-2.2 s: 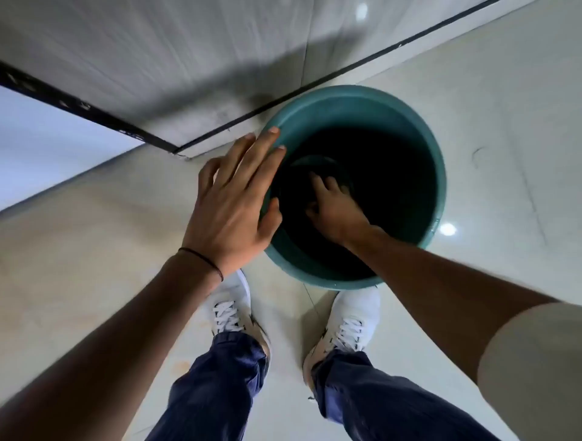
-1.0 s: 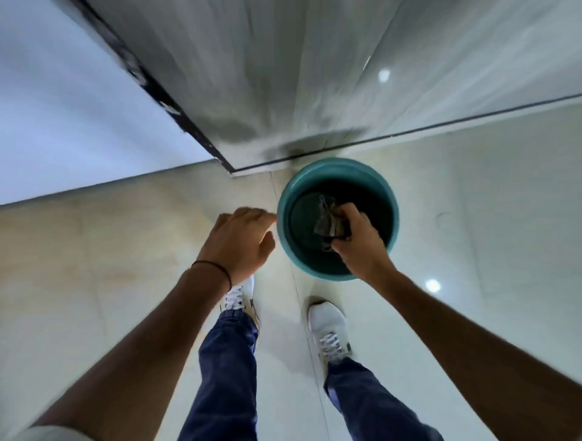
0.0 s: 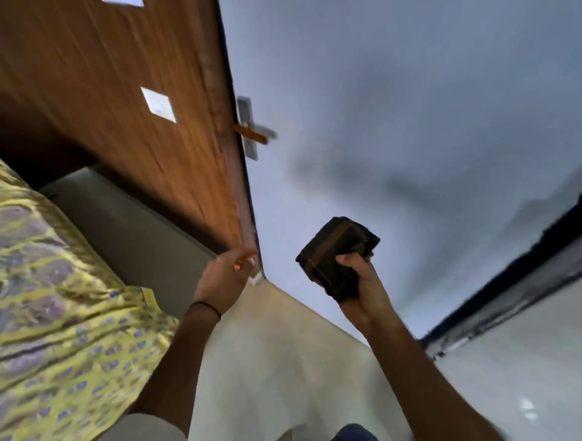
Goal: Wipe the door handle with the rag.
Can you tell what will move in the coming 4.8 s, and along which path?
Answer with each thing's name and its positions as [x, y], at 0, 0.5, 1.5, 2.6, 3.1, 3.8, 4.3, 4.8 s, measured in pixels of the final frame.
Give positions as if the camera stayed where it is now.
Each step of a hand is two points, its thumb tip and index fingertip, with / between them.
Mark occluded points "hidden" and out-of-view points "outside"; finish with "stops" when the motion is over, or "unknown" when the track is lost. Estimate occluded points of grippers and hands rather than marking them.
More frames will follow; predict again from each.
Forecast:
dark brown plaid rag: [336, 255] [280, 138] [246, 134] [255, 139] [254, 139] [239, 127] [244, 131] [250, 145]
left hand: [253, 260]/[258, 254] [222, 165]/[228, 161] [218, 121]/[204, 112] [221, 121]/[201, 101] stops
right hand: [336, 259]/[328, 242] [279, 145]/[279, 127] [246, 142]/[245, 120] [258, 149]/[254, 126] [257, 147]/[254, 126] [226, 129]/[228, 124] [246, 139]/[241, 119] [247, 145]/[254, 137]

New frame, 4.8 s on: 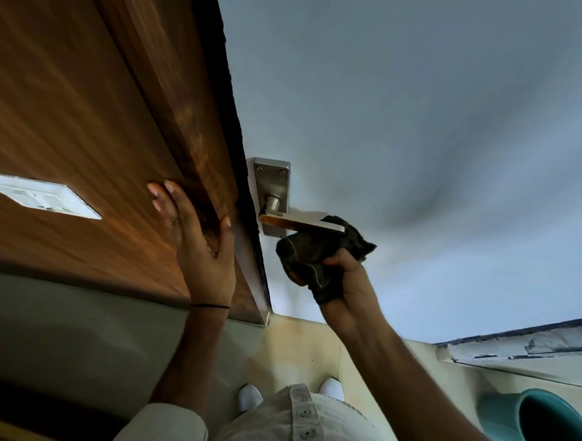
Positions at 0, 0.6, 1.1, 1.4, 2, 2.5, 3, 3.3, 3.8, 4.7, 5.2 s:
dark brown plaid rag: [320, 256] [272, 246] [281, 253] [281, 248] [339, 228] [325, 235] [295, 234] [300, 222] [312, 229] [281, 211] [319, 223]
right hand: [319, 261]/[315, 234] [273, 251]/[267, 229] [283, 258]/[276, 238] [283, 255]/[275, 232] [348, 239]/[327, 216] [332, 248]/[304, 209] [278, 270]/[271, 212] [300, 227]/[274, 203] [304, 223]/[286, 210] [281, 227]/[261, 224] [321, 238]/[290, 226]

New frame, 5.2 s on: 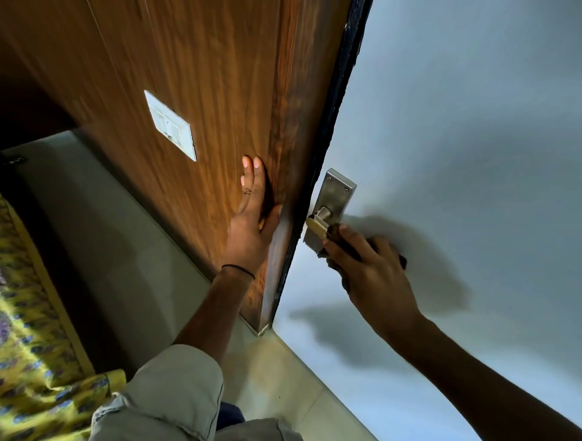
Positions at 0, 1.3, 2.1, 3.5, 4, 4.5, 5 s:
dark brown plaid rag: [355, 253] [358, 267] [306, 282] [287, 270] [338, 233] [327, 231] [340, 249]
left hand: [279, 202]/[253, 160] [280, 203]/[254, 159] [276, 279]/[294, 283] [272, 252]/[283, 239] [350, 221]/[318, 228] [309, 196]/[301, 206] [323, 230]/[310, 231]
right hand: [350, 269]/[328, 240] [354, 273]/[333, 255] [372, 265]/[312, 253] [365, 257]/[362, 259] [410, 256]/[385, 264] [407, 266]/[393, 269] [412, 276]/[391, 277]

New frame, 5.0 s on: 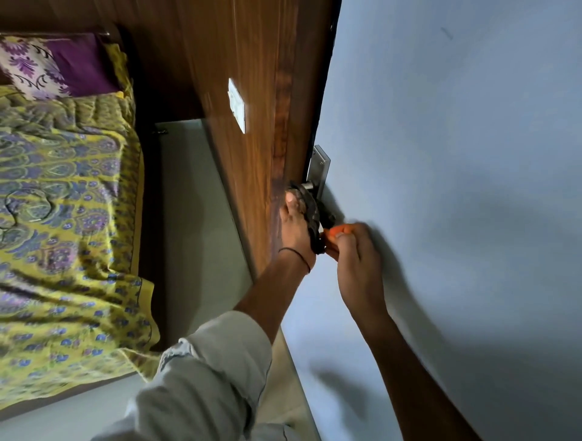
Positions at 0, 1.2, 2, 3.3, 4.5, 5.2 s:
dark brown plaid rag: [311, 216] [307, 210] [306, 196] [312, 215] [315, 222] [305, 195]
left hand: [292, 187]/[296, 198] [290, 177]/[313, 194] [305, 166]/[288, 180] [313, 196]/[300, 204] [323, 209]/[310, 217] [302, 179]/[311, 183]
right hand: [340, 236]/[328, 237] [371, 252]/[352, 233] [359, 233]/[347, 225] [337, 243]/[342, 203] [341, 246]/[350, 222] [350, 249]/[353, 225]

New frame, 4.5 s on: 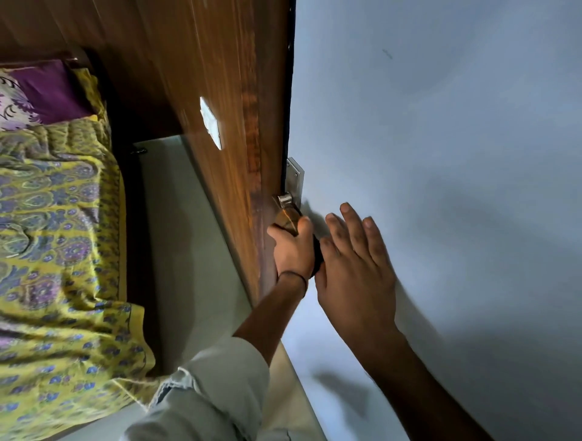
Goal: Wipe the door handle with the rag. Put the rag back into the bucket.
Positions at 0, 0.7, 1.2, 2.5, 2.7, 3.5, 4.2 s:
dark brown plaid rag: [296, 233] [285, 207] [278, 244] outside outside hidden outside
left hand: [302, 219]/[290, 228] [280, 191]/[289, 194] [280, 217]/[282, 223] outside outside unknown
right hand: [320, 255]/[327, 231] [330, 258]/[331, 233] [333, 250]/[325, 226] outside outside unknown

